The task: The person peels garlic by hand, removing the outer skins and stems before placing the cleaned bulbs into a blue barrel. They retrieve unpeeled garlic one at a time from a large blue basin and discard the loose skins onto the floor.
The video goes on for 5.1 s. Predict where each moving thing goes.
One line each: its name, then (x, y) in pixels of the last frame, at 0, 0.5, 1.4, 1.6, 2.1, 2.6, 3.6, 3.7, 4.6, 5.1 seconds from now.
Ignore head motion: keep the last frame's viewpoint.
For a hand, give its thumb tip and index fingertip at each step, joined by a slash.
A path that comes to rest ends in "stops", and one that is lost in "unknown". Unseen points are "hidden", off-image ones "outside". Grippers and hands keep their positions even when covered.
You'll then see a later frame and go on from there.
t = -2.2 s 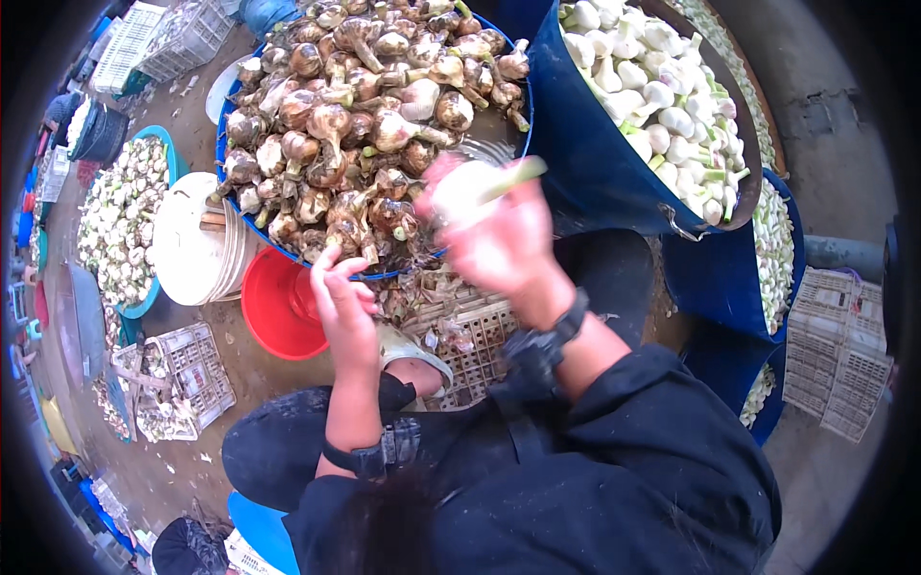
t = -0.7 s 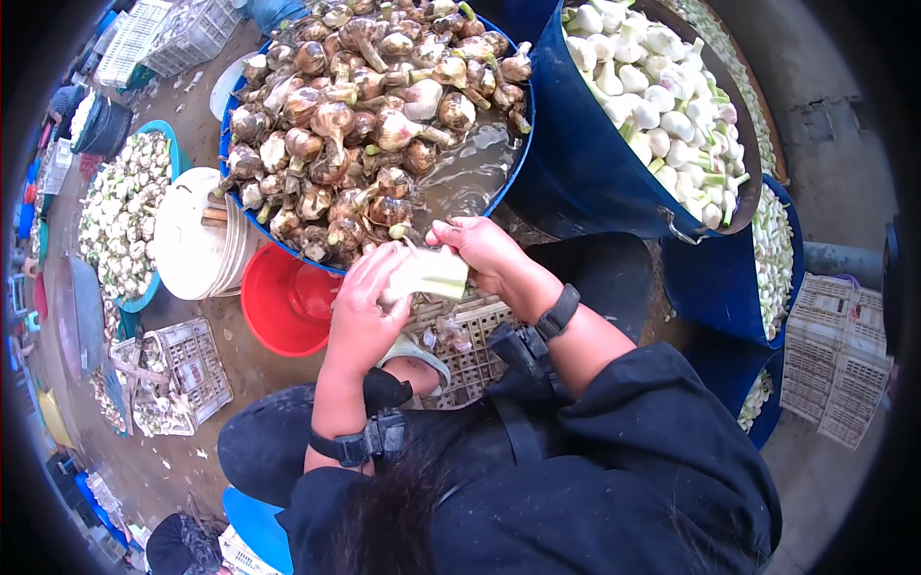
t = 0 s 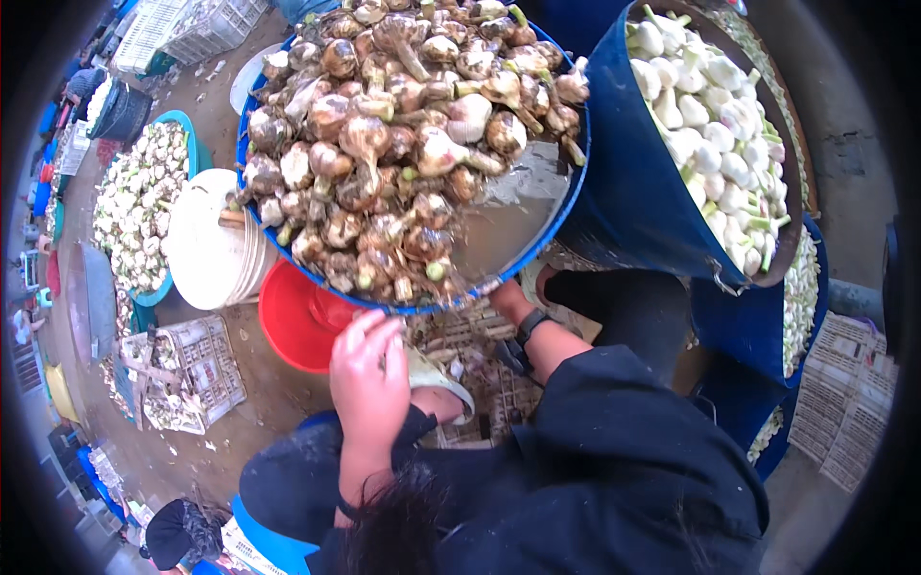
garlic bulb: hidden hidden (433, 368) (438, 359) (465, 351) (398, 362) (399, 371) (391, 368) hidden hidden
garlic bulb: (436, 149) (436, 149) (436, 149) (436, 149) (436, 149) (436, 149) (436, 149) (436, 149) (386, 242) (407, 345)
left hand: (386, 343)/(384, 328) (400, 382)/(382, 358) (443, 385)/(419, 325) (454, 390)/(424, 318) (460, 384)/(470, 356) (355, 341)/(388, 335) (337, 340)/(356, 357) (337, 341)/(354, 356) (362, 326)/(354, 299) (375, 328)/(397, 316)
right hand: (470, 289)/(472, 282) (462, 247)/(469, 243) (439, 349)/(438, 348) (441, 348)/(436, 343) (466, 334)/(456, 344) (590, 361)/(576, 333) (426, 431)/(447, 414) (426, 447)/(449, 430) (413, 238)/(428, 243) (422, 329)/(421, 348)

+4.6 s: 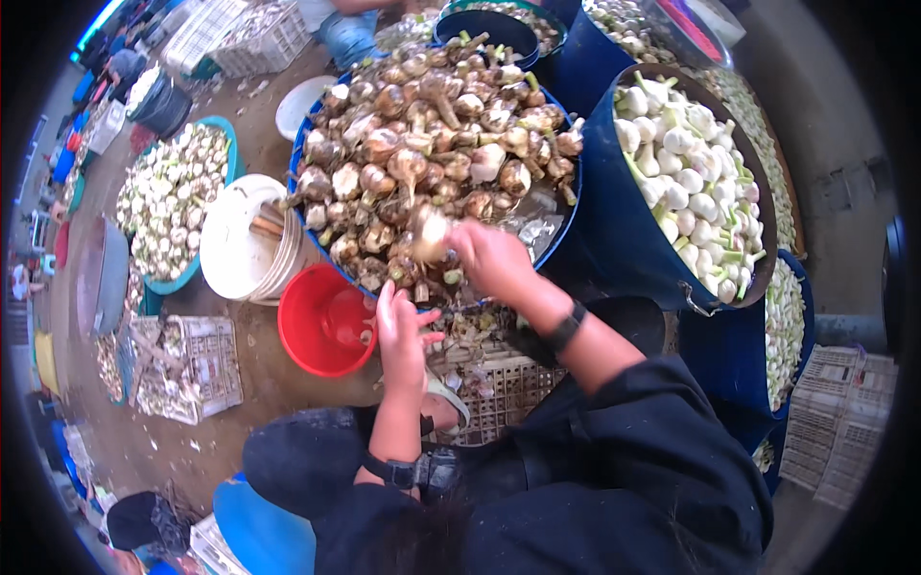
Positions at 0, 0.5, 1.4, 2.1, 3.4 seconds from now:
garlic bulb: (430, 234) (434, 323) (412, 314) (399, 331) hidden
left hand: (400, 296)/(393, 282) (410, 303)/(428, 299) (382, 311)/(395, 308) (368, 320)/(380, 316) (413, 303)/(398, 287)
right hand: (452, 235)/(462, 244) (448, 314)/(444, 332) (595, 293)/(570, 291) (458, 347)/(475, 344) (451, 227)/(456, 209)

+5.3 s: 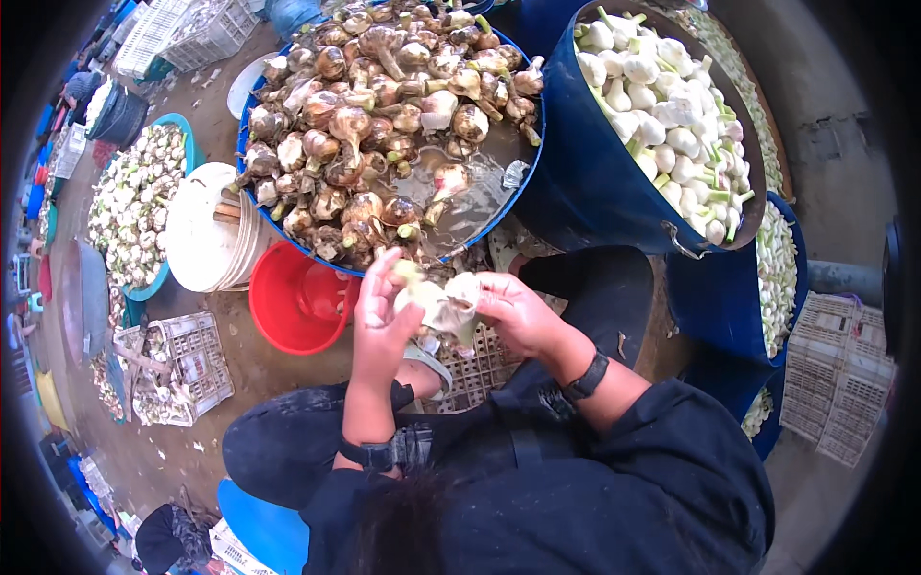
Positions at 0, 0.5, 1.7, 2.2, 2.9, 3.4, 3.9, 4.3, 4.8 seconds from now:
garlic bulb: (422, 299) (366, 303) hidden hidden hidden hidden hidden hidden hidden
garlic bulb: (449, 181) (449, 181) (390, 288) (406, 301) (353, 286) (360, 302) (372, 296) (365, 299) (358, 301)
left hand: (411, 293)/(408, 258) (344, 279)/(364, 276) (375, 268)/(384, 257) (402, 293)/(401, 267) (331, 280)/(358, 272) (327, 280)/(342, 279) (354, 286)/(353, 304) (318, 283)/(342, 287) (312, 287)/(343, 276)
right hand: (470, 294)/(447, 282) (573, 249)/(550, 265) (415, 311)/(427, 309) (427, 278)/(431, 280) (590, 224)/(547, 210) (431, 332)/(426, 318) (401, 297)/(412, 299) (418, 303)/(429, 299) (452, 279)/(460, 288)

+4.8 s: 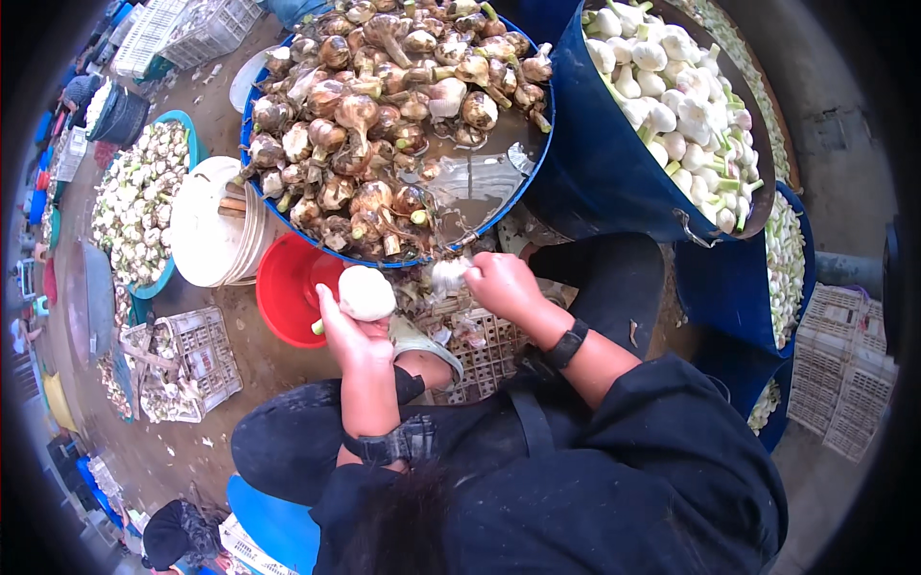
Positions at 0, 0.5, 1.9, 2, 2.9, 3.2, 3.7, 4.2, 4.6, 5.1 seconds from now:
garlic bulb: (366, 293) (710, 80) hidden hidden hidden hidden hidden hidden hidden hidden
garlic bulb: hidden hidden (408, 283) (415, 284) (392, 254) (410, 255) (395, 286) (442, 283) (397, 272) (408, 300)
left hand: (318, 280)/(350, 268) (345, 269)/(378, 275) (400, 263)/(407, 263) (397, 262)/(410, 262) (401, 270)/(387, 257) (428, 293)/(430, 277) (403, 267)/(396, 255) (434, 302)/(432, 270) (358, 276)/(367, 268) (371, 273)/(375, 285)
right hand: (460, 268)/(469, 277) (472, 150)/(430, 155) (435, 293)/(445, 292) (436, 279)/(446, 286) (457, 268)/(435, 266) (430, 253)/(412, 275) (435, 303)/(436, 302) (447, 258)/(440, 270) (496, 281)/(479, 277) (427, 282)/(422, 275)

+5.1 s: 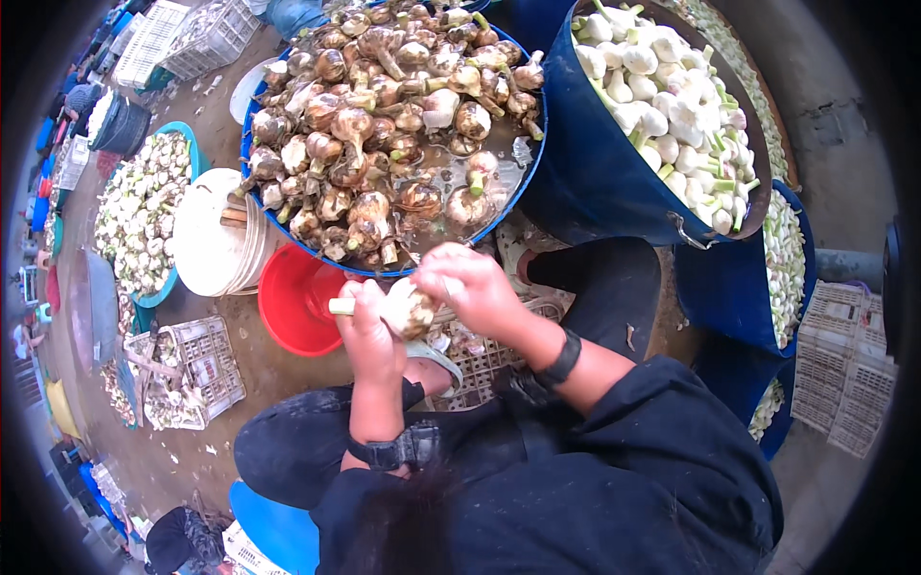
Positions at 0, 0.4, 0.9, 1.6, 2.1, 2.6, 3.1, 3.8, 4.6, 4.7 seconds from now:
garlic bulb: (406, 308) (368, 304) (378, 301) hidden hidden hidden hidden hidden hidden hidden
garlic bulb: hidden hidden hidden (450, 178) (402, 287) (433, 289) (370, 291) (380, 301) hidden hidden
garlic bulb: hidden hidden hidden hidden (476, 211) (476, 211) (476, 211) (476, 211) (384, 274) (375, 277)
left hand: (370, 282)/(374, 293) (350, 287)/(370, 285) (349, 279)/(368, 285) (378, 262)/(383, 257) (388, 268)/(397, 261) (428, 302)/(420, 263) (337, 281)/(364, 273) (351, 279)/(363, 279) (390, 264)/(364, 242) (370, 257)/(361, 246)
right hand: (424, 290)/(419, 284) (514, 260)/(515, 248) (444, 337)/(430, 312) (457, 190)/(461, 184) (430, 299)/(441, 302) (444, 261)/(440, 275) (575, 224)/(550, 213) (453, 251)/(444, 277) (405, 241)/(410, 199) (405, 258)/(394, 221)

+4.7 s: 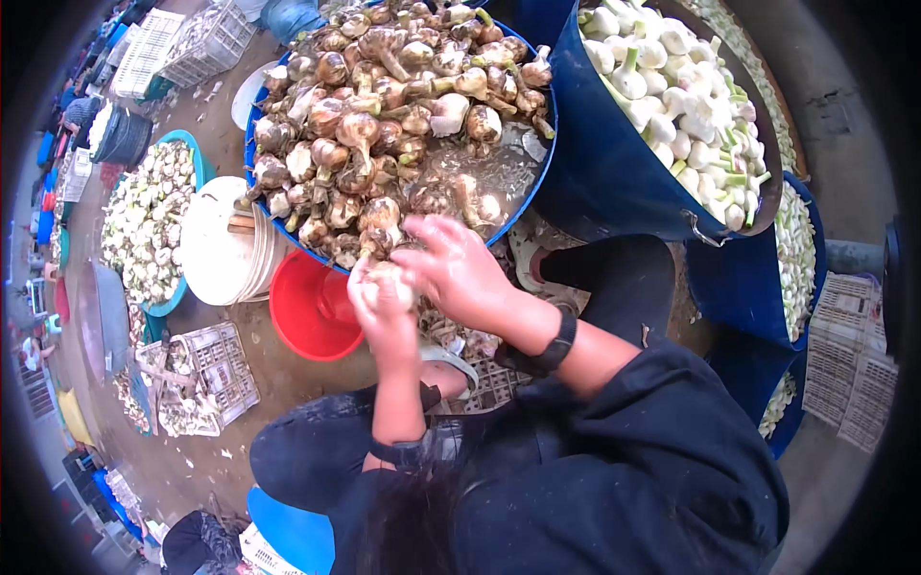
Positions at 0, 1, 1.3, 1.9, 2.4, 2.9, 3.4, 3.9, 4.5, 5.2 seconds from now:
garlic bulb: (384, 287) (422, 310) (429, 316) (443, 298) (402, 288) (413, 300) (391, 310) hidden hidden hidden
garlic bulb: hidden (461, 186) (461, 186) (461, 186) (461, 186) (461, 186) (461, 186) (450, 186) (409, 302) (435, 292)
left hand: (378, 269)/(368, 257) (437, 324)/(394, 255) (443, 335)/(407, 256) (454, 317)/(442, 280) (373, 288)/(374, 284) (384, 295)/(384, 294) (346, 296)/(373, 295) (402, 275)/(407, 271) (396, 280)/(411, 278) (438, 306)/(439, 284)
right hand: (414, 268)/(400, 233) (446, 303)/(444, 303) (456, 303)/(466, 302) (447, 274)/(442, 287) (479, 306)/(468, 277) (456, 321)/(454, 314) (453, 291)/(439, 270) (446, 202)/(465, 184) (440, 320)/(449, 313) (448, 279)/(441, 288)

